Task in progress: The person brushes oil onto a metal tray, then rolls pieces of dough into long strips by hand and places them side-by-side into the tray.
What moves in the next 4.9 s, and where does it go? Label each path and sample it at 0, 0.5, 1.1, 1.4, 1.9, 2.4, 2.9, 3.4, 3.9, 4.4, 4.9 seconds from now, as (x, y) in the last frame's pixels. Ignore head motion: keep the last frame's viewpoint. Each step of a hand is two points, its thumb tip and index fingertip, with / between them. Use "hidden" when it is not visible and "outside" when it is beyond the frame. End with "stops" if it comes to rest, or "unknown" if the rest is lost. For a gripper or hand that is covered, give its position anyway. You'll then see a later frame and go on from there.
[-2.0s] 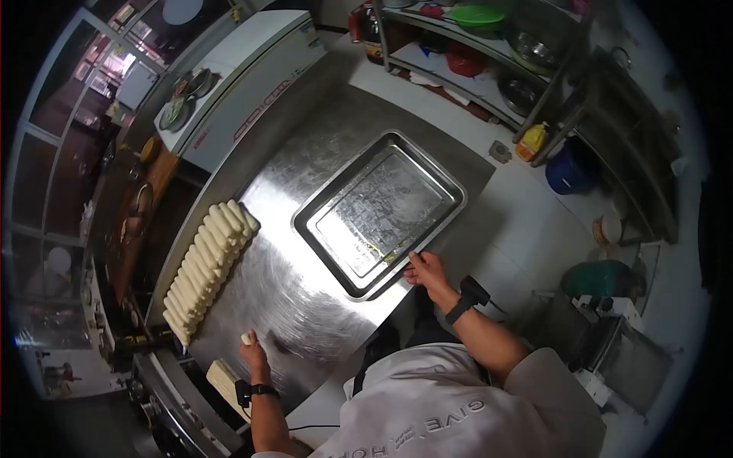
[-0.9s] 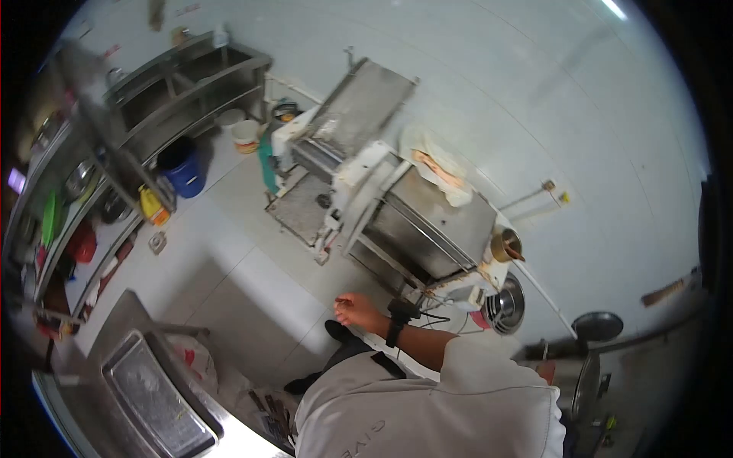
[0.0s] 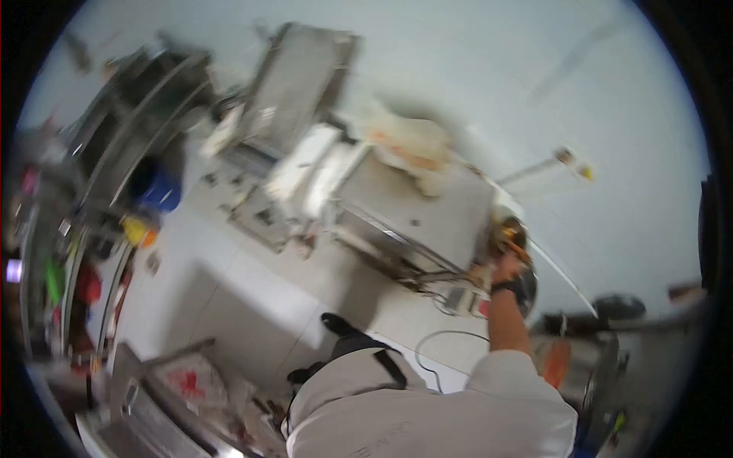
rectangular metal tray: (149, 429) (149, 429) (162, 445) outside (166, 456) (173, 455) (169, 456) outside outside outside outside
brass-colored oil pot: (507, 237) (435, 206) (137, 349) (117, 386) (121, 398) (126, 412) stops
wooden-handled pastry brush: (513, 245) (447, 212) (128, 359) (109, 393) (113, 401) (118, 414) (115, 420) (114, 419) outside outside outside
left hand: (233, 430)/(227, 431) outside outside outside outside outside outside outside outside outside outside
right hand: (496, 263)/(508, 256) (447, 232)/(452, 227) (144, 346)/(147, 348) (114, 376)/(115, 375) (117, 388)/(117, 386) (122, 404)/(124, 401) (117, 418)/(114, 414) (108, 407)/(110, 406) outside outside outside

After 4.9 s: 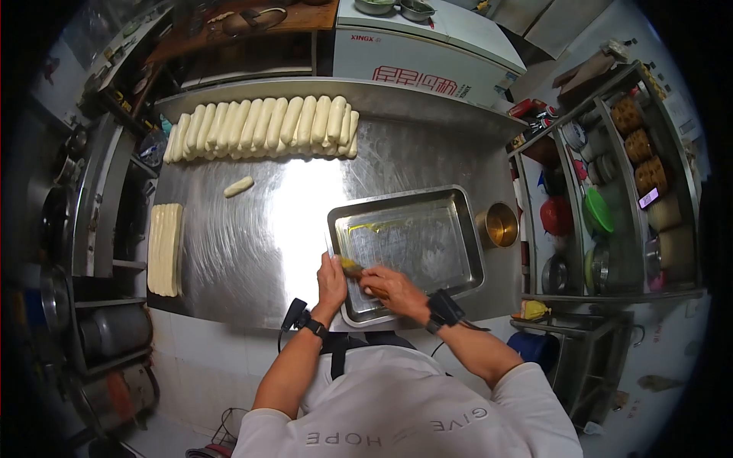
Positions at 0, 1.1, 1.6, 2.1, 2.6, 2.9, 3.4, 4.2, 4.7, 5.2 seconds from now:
wooden-handled pastry brush: (359, 273) (369, 300) (413, 287) (421, 286) (404, 287) (458, 258) (420, 240) (368, 253) (445, 216) (466, 242)
right hand: (369, 290)/(364, 284) (371, 305)/(371, 302) (418, 294)/(419, 291) (425, 273)/(423, 277) (402, 270)/(405, 279) (454, 261)/(456, 259) (414, 261)/(413, 258) (370, 256)/(369, 252) (449, 221)/(449, 216) (461, 252)/(464, 249)

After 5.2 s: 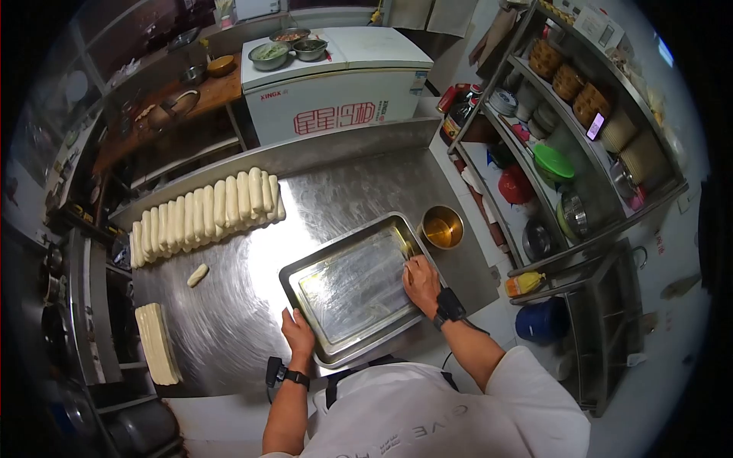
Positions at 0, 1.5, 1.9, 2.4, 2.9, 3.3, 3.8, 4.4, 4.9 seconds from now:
wooden-handled pastry brush: (408, 259) (333, 340) (316, 282) (357, 251) (401, 238) (312, 279) (323, 276) (360, 258) (347, 330)
right hand: (406, 269)/(407, 265) (335, 347)/(330, 345) (318, 291)/(314, 289) (365, 258)/(363, 253) (401, 240)/(402, 235) (314, 290)/(310, 285) (332, 289)/(326, 285) (355, 267)/(353, 265) (359, 332)/(356, 330)

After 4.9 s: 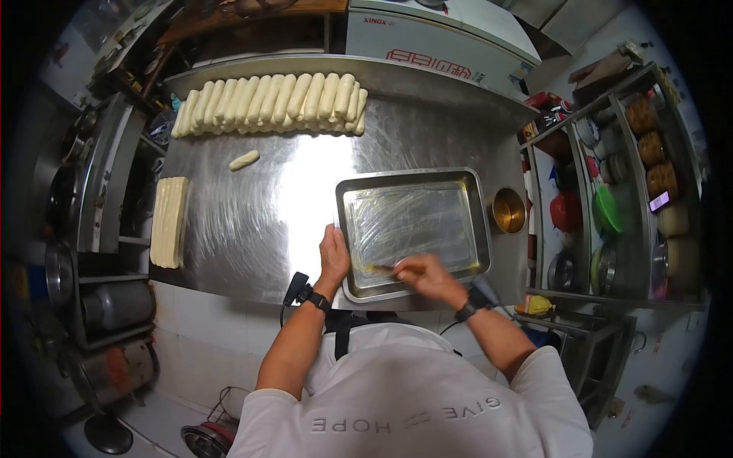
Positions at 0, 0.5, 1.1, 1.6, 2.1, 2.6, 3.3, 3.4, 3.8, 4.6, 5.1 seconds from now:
wooden-handled pastry brush: (387, 270) (366, 218) (401, 266) (418, 260) (466, 229) (454, 182) (384, 275) (386, 271) (399, 215) (467, 197) (372, 214)
right hand: (399, 277)/(396, 274) (366, 226)/(363, 222) (411, 271)/(406, 270) (419, 244)/(422, 255) (465, 233)/(469, 232) (451, 187)/(452, 191) (384, 278)/(383, 277) (391, 266)/(388, 266) (403, 214)/(401, 211) (465, 198)/(468, 192) (367, 222)/(364, 216)

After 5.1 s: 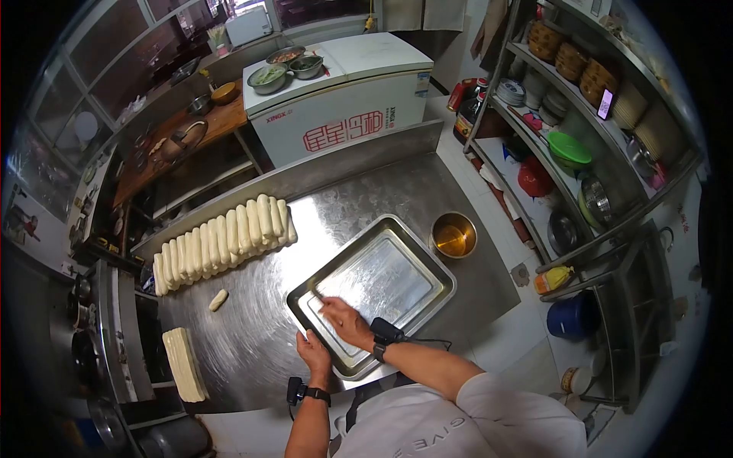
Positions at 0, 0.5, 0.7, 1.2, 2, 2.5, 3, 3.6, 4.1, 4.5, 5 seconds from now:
rectangular metal tray: (370, 295) (368, 298) (367, 299) (363, 302) (366, 301) (370, 297) (372, 296) (372, 296) (375, 291) (394, 244) (393, 225)
brass-colored oil pot: (454, 236) (454, 236) (454, 236) (454, 236) (454, 236) (454, 236) (454, 236) (452, 235) (478, 235) (517, 264) (509, 291)
wooden-handled pastry brush: (326, 307) (385, 235) (389, 241) (407, 316) (316, 298) (414, 283) (476, 246) (464, 240) (485, 240) (523, 268) (515, 294)
left hand: (308, 331)/(310, 330) (309, 330)/(311, 330) (308, 329)/(310, 331) (309, 329)/(307, 326) (308, 330)/(309, 329) (307, 328)/(308, 327) (304, 330)/(305, 330) (304, 330)/(310, 339) (321, 340)/(322, 347) (388, 305)/(395, 307) (407, 277)/(416, 277)
right hand: (326, 316)/(322, 312) (391, 237)/(389, 233) (393, 253)/(395, 253) (415, 318)/(409, 317) (326, 298)/(321, 292) (421, 281)/(418, 279) (487, 246)/(484, 245) (465, 243)/(468, 242) (491, 249)/(486, 245) (528, 281)/(525, 274) (521, 308)/(519, 300)

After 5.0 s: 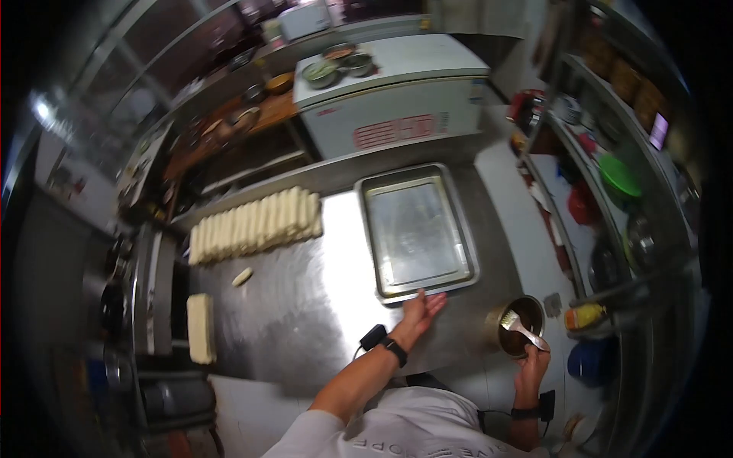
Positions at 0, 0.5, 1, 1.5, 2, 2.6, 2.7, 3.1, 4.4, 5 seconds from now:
brass-colored oil pot: (518, 325) (440, 312) (242, 296) (195, 277) stops
wooden-handled pastry brush: (523, 330) (448, 312) (242, 298) (196, 277) stops
pale dough log: (304, 210) (304, 210) (304, 210) (304, 210) (304, 210) (299, 203) (285, 208) (283, 307) (299, 316) (299, 319)
left hand: (421, 288)/(431, 290) (369, 327)/(376, 326) (246, 355)/(253, 352) (222, 369)/(228, 366) (219, 355)/(225, 351) (244, 319)/(248, 313) (255, 312)/(255, 302) (270, 313)/(264, 289) (287, 327)/(284, 305) (277, 327)/(267, 304)
right hand: (527, 346)/(527, 337) (464, 324)/(463, 316) (252, 301)/(253, 298) (201, 280)/(205, 278) (211, 280)/(218, 277) (286, 196)/(298, 191) (277, 205)/(283, 199) (278, 304)/(280, 296) (299, 342)/(302, 308) (306, 340)/(312, 306)

